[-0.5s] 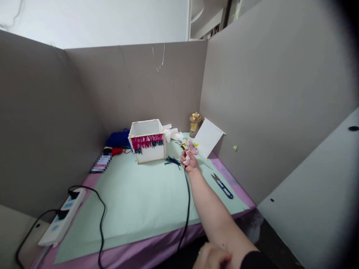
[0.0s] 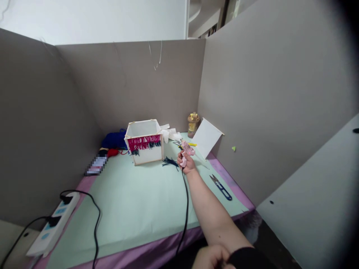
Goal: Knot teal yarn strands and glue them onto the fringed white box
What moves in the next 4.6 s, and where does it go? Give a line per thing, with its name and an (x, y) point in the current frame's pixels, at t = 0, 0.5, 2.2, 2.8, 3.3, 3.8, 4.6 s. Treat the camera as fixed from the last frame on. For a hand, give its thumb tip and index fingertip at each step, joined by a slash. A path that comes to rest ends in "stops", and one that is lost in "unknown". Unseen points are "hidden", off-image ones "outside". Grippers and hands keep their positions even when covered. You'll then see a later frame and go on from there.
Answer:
pink hot glue gun: (186, 152) (183, 152) (168, 158) (167, 159) (169, 156) (177, 153) (180, 151)
right hand: (183, 153)/(182, 153) (180, 154)/(179, 154) (161, 163)/(162, 157) (160, 165)/(160, 161) (161, 162)/(163, 154) (169, 157)/(172, 152) (171, 156)/(174, 150)

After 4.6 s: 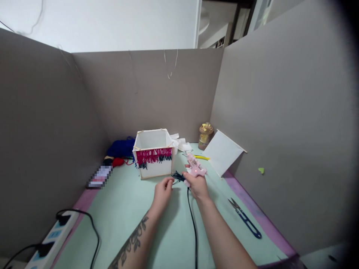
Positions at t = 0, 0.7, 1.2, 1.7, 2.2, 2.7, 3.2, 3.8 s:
pink hot glue gun: (195, 167) (184, 171) (176, 178) (176, 178) (176, 178) (176, 178) (175, 178) (189, 170)
teal yarn strand: (173, 183) (173, 182) (158, 175) (159, 175) (159, 174) (158, 174) (158, 175) (161, 178)
left hand: (173, 181)/(176, 180) (172, 183)/(173, 186) (158, 176)/(158, 177) (157, 177)/(158, 178) (157, 177)/(158, 178) (157, 177)/(158, 178) (157, 176)/(158, 178) (160, 180)/(161, 183)
right hand: (184, 173)/(187, 165) (175, 178)/(176, 169) (170, 185)/(171, 185) (170, 185)/(172, 185) (170, 185)/(172, 186) (170, 186)/(172, 186) (170, 186)/(172, 186) (181, 172)/(181, 173)

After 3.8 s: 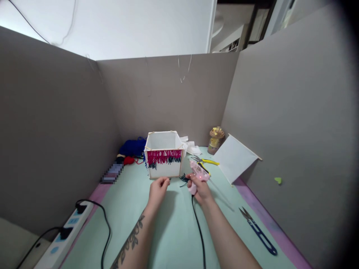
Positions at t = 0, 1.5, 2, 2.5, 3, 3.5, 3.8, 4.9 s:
teal yarn strand: (170, 179) hidden (156, 166) stops

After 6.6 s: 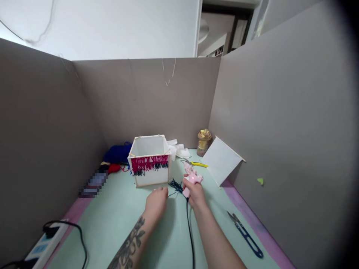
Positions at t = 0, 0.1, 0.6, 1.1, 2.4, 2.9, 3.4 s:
pink hot glue gun: (191, 177) (187, 180) (177, 183) (180, 182) (182, 181) (182, 183) hidden
teal yarn strand: (172, 194) (172, 204) (168, 192) (170, 192) (171, 193) (171, 192) (168, 192)
left hand: (164, 195)/(166, 197) (165, 196)/(167, 199) (165, 193)/(168, 195) (166, 192)/(168, 194) (169, 194)/(170, 197) (173, 195)/(174, 196) (165, 194)/(165, 196)
right hand: (183, 179)/(185, 176) (177, 183)/(180, 179) (168, 191)/(171, 185) (171, 189)/(173, 184) stops

